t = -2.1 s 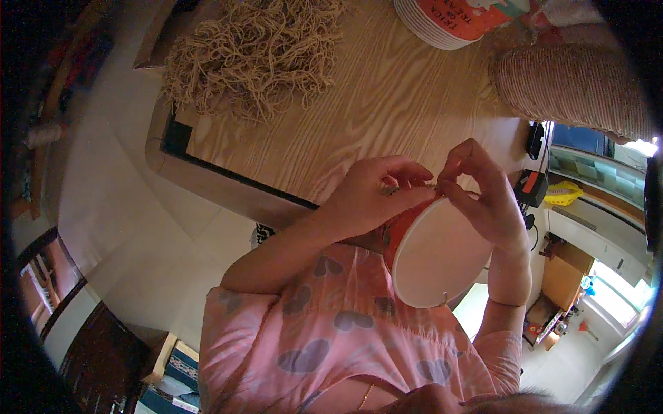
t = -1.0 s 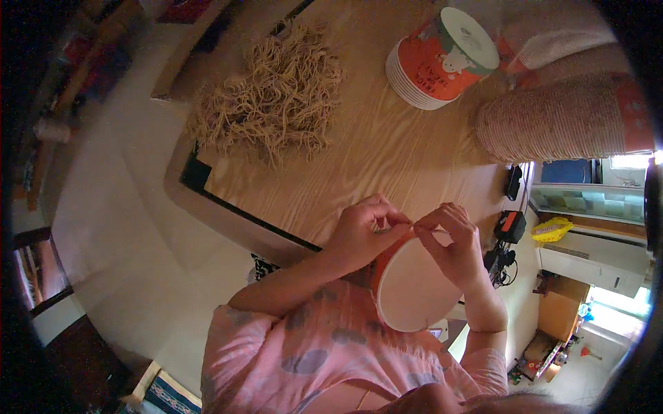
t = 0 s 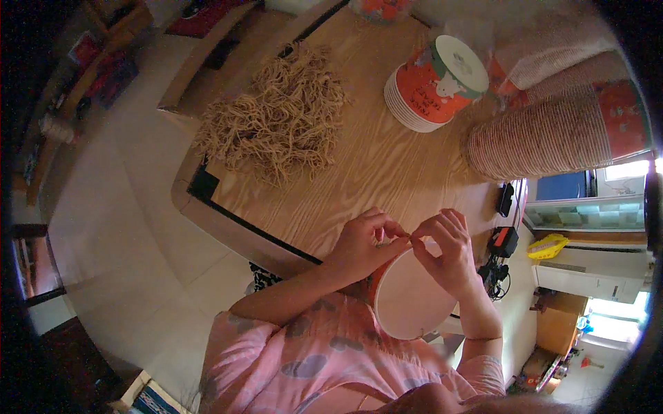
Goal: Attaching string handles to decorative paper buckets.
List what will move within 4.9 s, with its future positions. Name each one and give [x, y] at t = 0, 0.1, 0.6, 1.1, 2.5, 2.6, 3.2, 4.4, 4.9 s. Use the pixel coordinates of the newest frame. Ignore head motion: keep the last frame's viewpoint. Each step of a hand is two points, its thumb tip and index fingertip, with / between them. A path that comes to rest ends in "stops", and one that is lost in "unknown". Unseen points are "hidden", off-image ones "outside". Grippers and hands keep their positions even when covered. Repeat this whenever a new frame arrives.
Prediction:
piece of tan twine: [410, 239] [410, 239] [410, 239] [409, 238] [409, 236] [409, 236] [409, 233] [420, 228] [416, 232]
left hand: [406, 245]/[398, 236] [406, 244]/[399, 235] [405, 242]/[399, 236] [405, 242]/[398, 237] [405, 241]/[401, 241] [405, 241]/[401, 241] [404, 236]/[399, 233] [415, 222]/[414, 226] [416, 226]/[414, 229]

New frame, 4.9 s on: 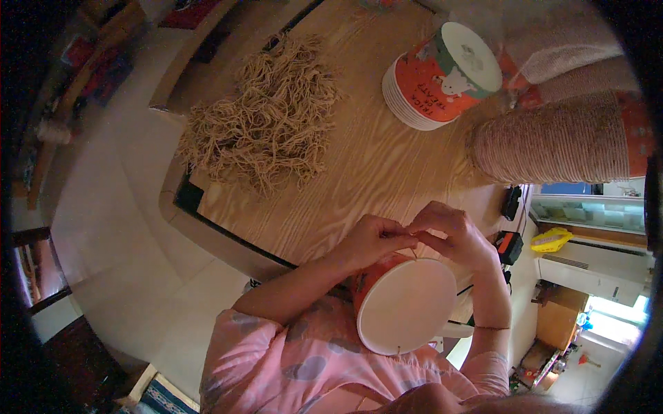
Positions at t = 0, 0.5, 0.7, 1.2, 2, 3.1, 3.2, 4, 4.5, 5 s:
left hand: [413, 241]/[412, 242] [407, 250]/[405, 249] [405, 247]/[400, 247] [406, 247]/[402, 248] [402, 246]/[397, 248] [390, 252]/[387, 248] [392, 257]/[396, 249] [407, 239]/[406, 240] [401, 238]/[405, 239] [401, 245]/[401, 241]
right hand: [418, 240]/[412, 233] [428, 229]/[428, 226] [437, 229]/[435, 213] [422, 237]/[423, 231] [420, 241]/[415, 226] [420, 235]/[421, 229] [419, 236]/[420, 230] [420, 248]/[424, 243] [416, 255]/[417, 244] [425, 246]/[423, 235]

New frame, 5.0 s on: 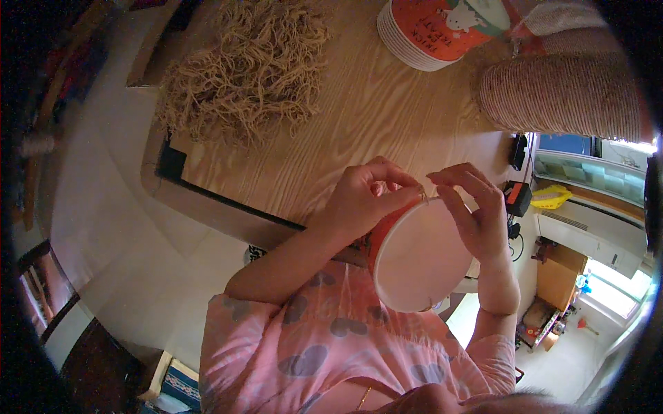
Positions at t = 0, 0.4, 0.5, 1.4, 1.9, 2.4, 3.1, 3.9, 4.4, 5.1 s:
orange and green paper bucket: [420, 252] [420, 251] [420, 251] [421, 253] [421, 252] [422, 253] [421, 251] [409, 266] [422, 272] [410, 259]
piece of tan twine: [424, 196] [418, 190] [417, 190] [412, 195] [417, 194] [406, 192] [404, 186] [425, 194] [421, 240] [408, 216]
left hand: [413, 192]/[412, 189] [409, 190]/[407, 183] [409, 192]/[409, 183] [400, 198]/[397, 190] [412, 200]/[408, 195] [399, 196]/[397, 194] [391, 190]/[387, 188] [418, 197]/[416, 190] [442, 242]/[456, 196] [435, 186]/[433, 179]
right hand: [441, 192]/[437, 180] [430, 192]/[429, 188] [429, 192]/[429, 188] [423, 195]/[426, 176] [427, 196]/[428, 182] [416, 197]/[415, 189] [417, 193]/[416, 187] [430, 201]/[424, 192] [428, 198]/[429, 193] [439, 194]/[440, 189]

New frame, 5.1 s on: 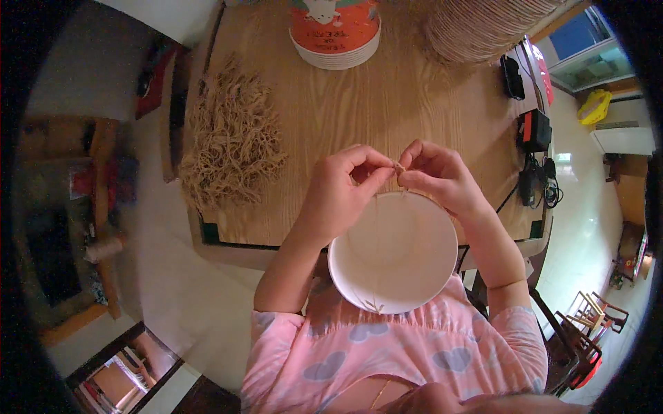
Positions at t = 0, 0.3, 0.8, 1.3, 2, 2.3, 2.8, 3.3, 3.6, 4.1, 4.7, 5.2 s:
orange and green paper bucket: [394, 252] [390, 253] [386, 257] [388, 260] [387, 261] [385, 268] [387, 266] [392, 263] [398, 246] [411, 242] [411, 243] [410, 214]
piece of tan twine: [377, 212] [376, 213] [386, 181] [377, 182] [383, 185] [385, 194] [361, 218] [319, 254] [320, 255] [344, 277] [377, 254] [411, 230]
left hand: [392, 173]/[389, 167] [387, 172]/[385, 165] [382, 178]/[377, 179] [364, 179]/[364, 178] [378, 189]/[378, 186] [376, 193]/[375, 190] [383, 193]/[382, 192] [321, 213]/[320, 209] [313, 213]/[311, 216] [362, 291]/[330, 282] [345, 241]/[330, 232] [358, 278]/[355, 261]
right hand: [403, 177]/[404, 171] [400, 169]/[400, 167] [401, 171]/[402, 168] [406, 188]/[409, 189] [412, 198]/[412, 197] [412, 209]/[409, 208] [411, 195]/[407, 199] [434, 227]/[439, 212] [452, 233]/[460, 223] [480, 224]/[486, 227] [425, 202]/[424, 200] [455, 216]/[450, 171]

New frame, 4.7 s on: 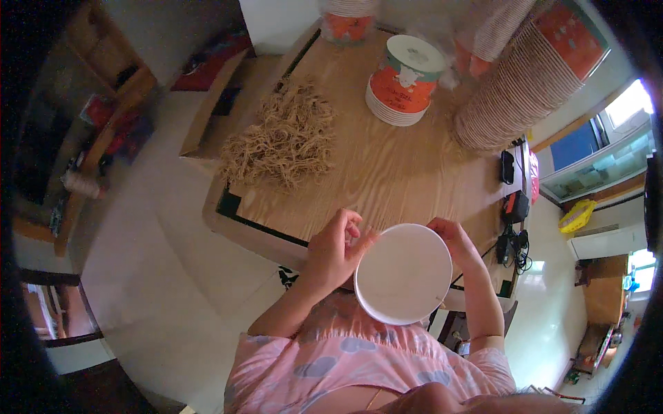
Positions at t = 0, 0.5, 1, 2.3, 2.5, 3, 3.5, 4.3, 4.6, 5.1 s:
orange and green paper bucket: [403, 273] [415, 241] [488, 158] [576, 31] [576, 32] [573, 34] [574, 34] [571, 43] stops
piece of tan twine: [394, 251] [424, 234] hidden hidden hidden hidden hidden hidden hidden hidden
left hand: [370, 235]/[358, 227] [377, 263]/[386, 239] [374, 216]/[371, 185] [363, 245]/[365, 232] [363, 246]/[366, 232] [363, 245]/[366, 233] [362, 240]/[366, 229] [371, 157]/[376, 144] [392, 101]/[402, 85] [364, 137]/[369, 118]
right hand: [426, 235]/[425, 234] [453, 239]/[455, 205] [536, 210]/[539, 194] unknown

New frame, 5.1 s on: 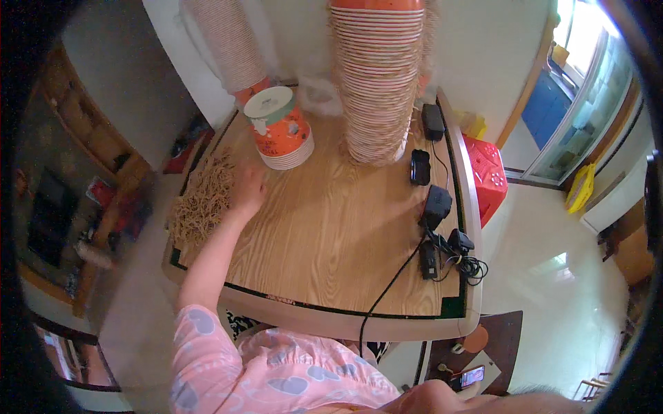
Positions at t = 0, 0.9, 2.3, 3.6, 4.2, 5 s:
orange and green paper bucket: [278, 123] [278, 121] [272, 109] [269, 262] [270, 252] [270, 252]
left hand: [262, 186]/[260, 169] [302, 185]/[300, 170] [304, 188]/[305, 179] [229, 248]/[228, 232] [219, 254]/[217, 252] [132, 164]/[136, 160]
right hand: [501, 373]/[501, 376] [296, 120]/[290, 107] [290, 86]/[288, 82] [326, 250]/[320, 249] [352, 239]/[358, 228] [369, 252]/[379, 237]

